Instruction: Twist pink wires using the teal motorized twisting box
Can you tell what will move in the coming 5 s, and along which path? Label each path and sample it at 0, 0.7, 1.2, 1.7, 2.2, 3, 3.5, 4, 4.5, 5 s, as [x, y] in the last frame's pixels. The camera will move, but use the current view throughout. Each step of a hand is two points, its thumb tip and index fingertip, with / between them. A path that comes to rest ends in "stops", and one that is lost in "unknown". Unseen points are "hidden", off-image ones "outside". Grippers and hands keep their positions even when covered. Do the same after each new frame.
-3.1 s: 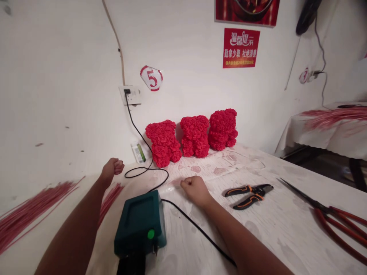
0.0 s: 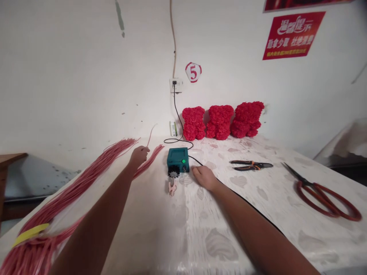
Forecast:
single pink wire: [149, 139] [142, 165] [135, 194] [138, 186] [139, 193] [148, 181] [148, 181] [144, 168] [121, 167] [124, 168]
right hand: [192, 167]/[194, 178] [191, 167]/[193, 169] [194, 161]/[201, 173] [194, 158]/[190, 165] [195, 157]/[198, 173] [184, 178]/[192, 189] [182, 180]/[189, 190] [187, 172]/[190, 178] [185, 160]/[185, 156] [185, 159]/[184, 156]

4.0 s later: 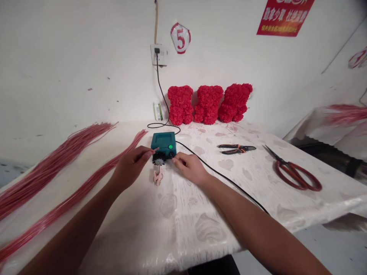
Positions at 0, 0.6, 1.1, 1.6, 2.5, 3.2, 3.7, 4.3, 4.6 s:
single pink wire: [118, 157] [85, 159] [90, 159] [96, 155] [98, 155] stops
left hand: [150, 152]/[152, 155] [145, 157]/[146, 163] [146, 157]/[148, 162] [146, 155]/[146, 160] [148, 160]/[147, 165] [149, 158]/[146, 164] [151, 159]/[151, 164] [150, 156]/[152, 160] [151, 157]/[151, 161]
right hand: [173, 159]/[176, 166] [171, 146]/[170, 141] stops

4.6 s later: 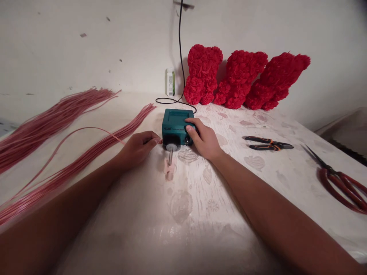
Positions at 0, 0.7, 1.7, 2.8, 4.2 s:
single pink wire: [91, 127] [90, 128] [85, 133] [126, 142] [128, 147]
left hand: [161, 139]/[160, 144] [162, 138]/[159, 145] [155, 131]/[159, 141] [175, 165]/[180, 165] [175, 164]/[178, 166]
right hand: [187, 127]/[185, 122] [187, 127]/[185, 122] [188, 126]/[185, 120] [193, 163]/[188, 158] [191, 167]/[191, 169]

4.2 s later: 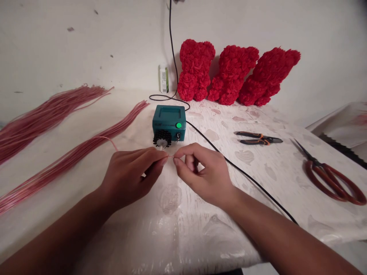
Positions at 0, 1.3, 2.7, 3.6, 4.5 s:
single pink wire: [112, 142] [116, 146] [118, 147] [117, 152] [114, 154]
left hand: [162, 159]/[165, 160] [166, 160]/[164, 176] [163, 166]/[181, 167] [171, 180]/[158, 194] [173, 207]/[158, 220]
right hand: [177, 160]/[176, 162] [171, 165]/[167, 161] [169, 169]/[174, 172] [164, 198]/[180, 193] [171, 206]/[180, 206]

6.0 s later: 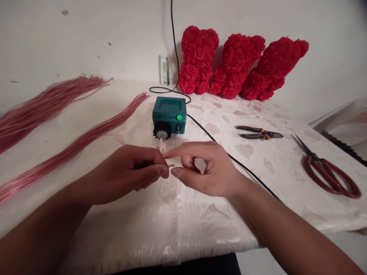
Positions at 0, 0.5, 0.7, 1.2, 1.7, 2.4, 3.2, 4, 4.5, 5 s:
single pink wire: [119, 139] [117, 139] [108, 140] [78, 139] [87, 145] [92, 143] [116, 161] [121, 160] [120, 160] [118, 160]
left hand: [165, 167]/[160, 180] [167, 176]/[155, 187] [163, 179]/[156, 188] [150, 155]/[149, 166] [144, 160]/[145, 161] [137, 159]/[140, 164] [155, 173]/[154, 177] [161, 170]/[159, 172] [156, 170]/[155, 174] [155, 170]/[154, 176]
right hand: [175, 168]/[166, 160] [171, 177]/[173, 182] [171, 166]/[178, 172] [167, 138]/[165, 149] [161, 143]/[172, 159] [149, 139]/[164, 158] [154, 141]/[168, 155] [158, 142]/[169, 153] [154, 141]/[165, 154] [153, 142]/[166, 155]

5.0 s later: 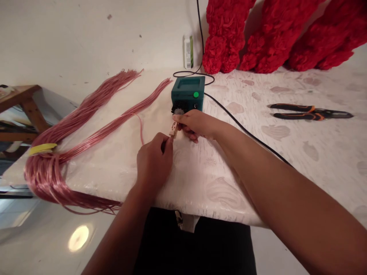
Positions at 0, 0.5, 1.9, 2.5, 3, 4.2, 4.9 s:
single pink wire: [141, 128] [140, 128] [137, 130] [136, 132] [130, 136] [32, 184] outside
left hand: [169, 140]/[169, 146] [170, 140]/[171, 145] [169, 142]/[170, 150] [168, 147]/[169, 155] [151, 168]/[160, 173] unknown
right hand: [169, 116]/[179, 128] [169, 114]/[180, 129] [192, 91]/[193, 91] [192, 90]/[193, 90] [195, 91]/[194, 89] [41, 218]/[69, 230] [71, 194]/[86, 199]

